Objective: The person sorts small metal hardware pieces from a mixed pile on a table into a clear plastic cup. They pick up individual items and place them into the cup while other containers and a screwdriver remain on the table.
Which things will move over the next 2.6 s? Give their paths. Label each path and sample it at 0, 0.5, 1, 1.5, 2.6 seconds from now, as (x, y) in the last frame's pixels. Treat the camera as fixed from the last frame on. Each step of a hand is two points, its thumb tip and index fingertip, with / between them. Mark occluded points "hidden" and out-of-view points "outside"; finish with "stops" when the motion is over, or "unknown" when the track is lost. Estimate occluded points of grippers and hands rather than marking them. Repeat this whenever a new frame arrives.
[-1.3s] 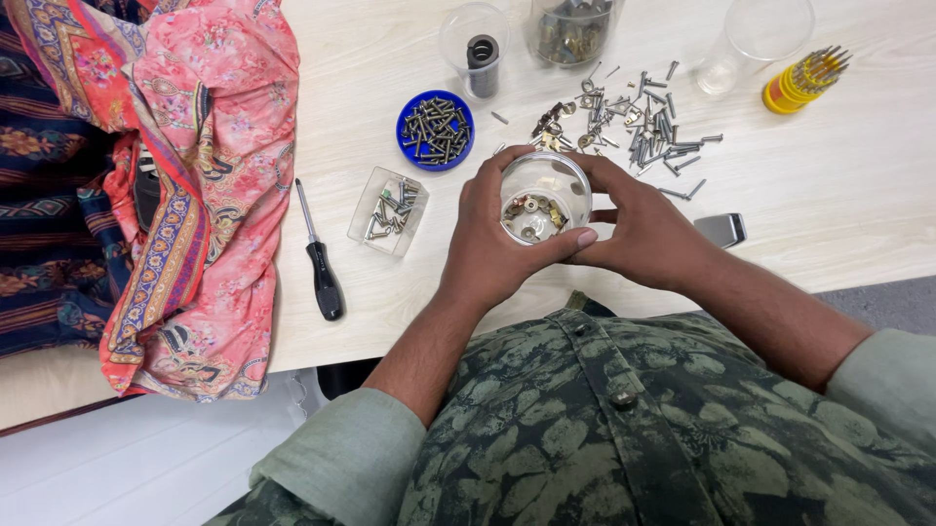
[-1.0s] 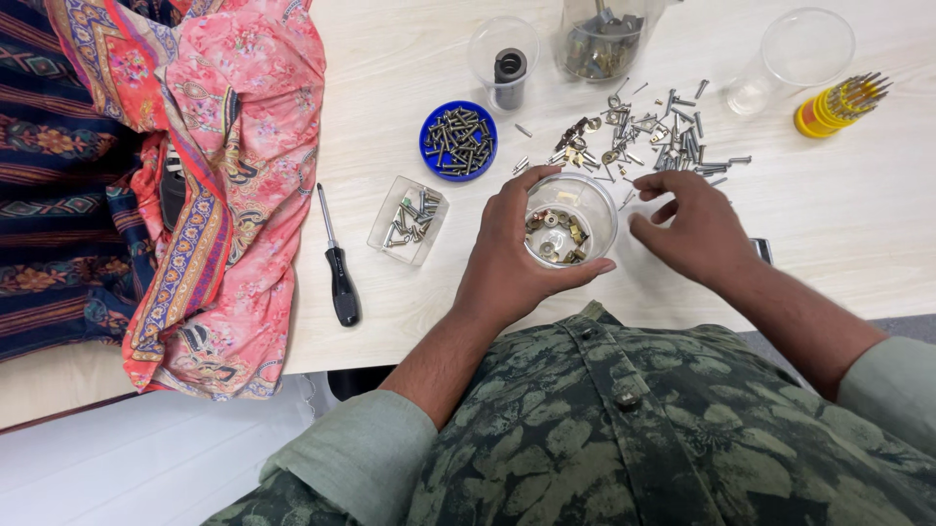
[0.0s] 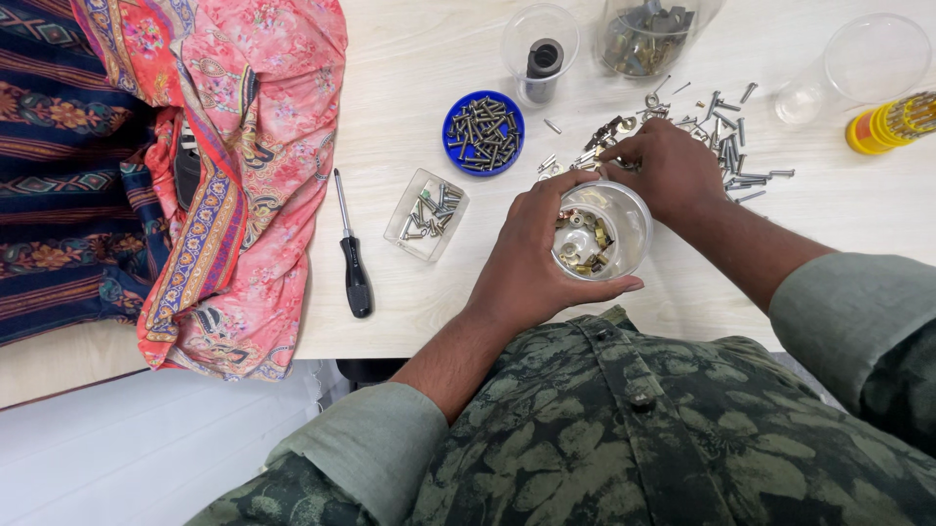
right hand: (605, 174)/(608, 163) (606, 180)/(618, 167) (611, 174)/(619, 163) (613, 181)/(624, 171) (672, 169)/(669, 155)

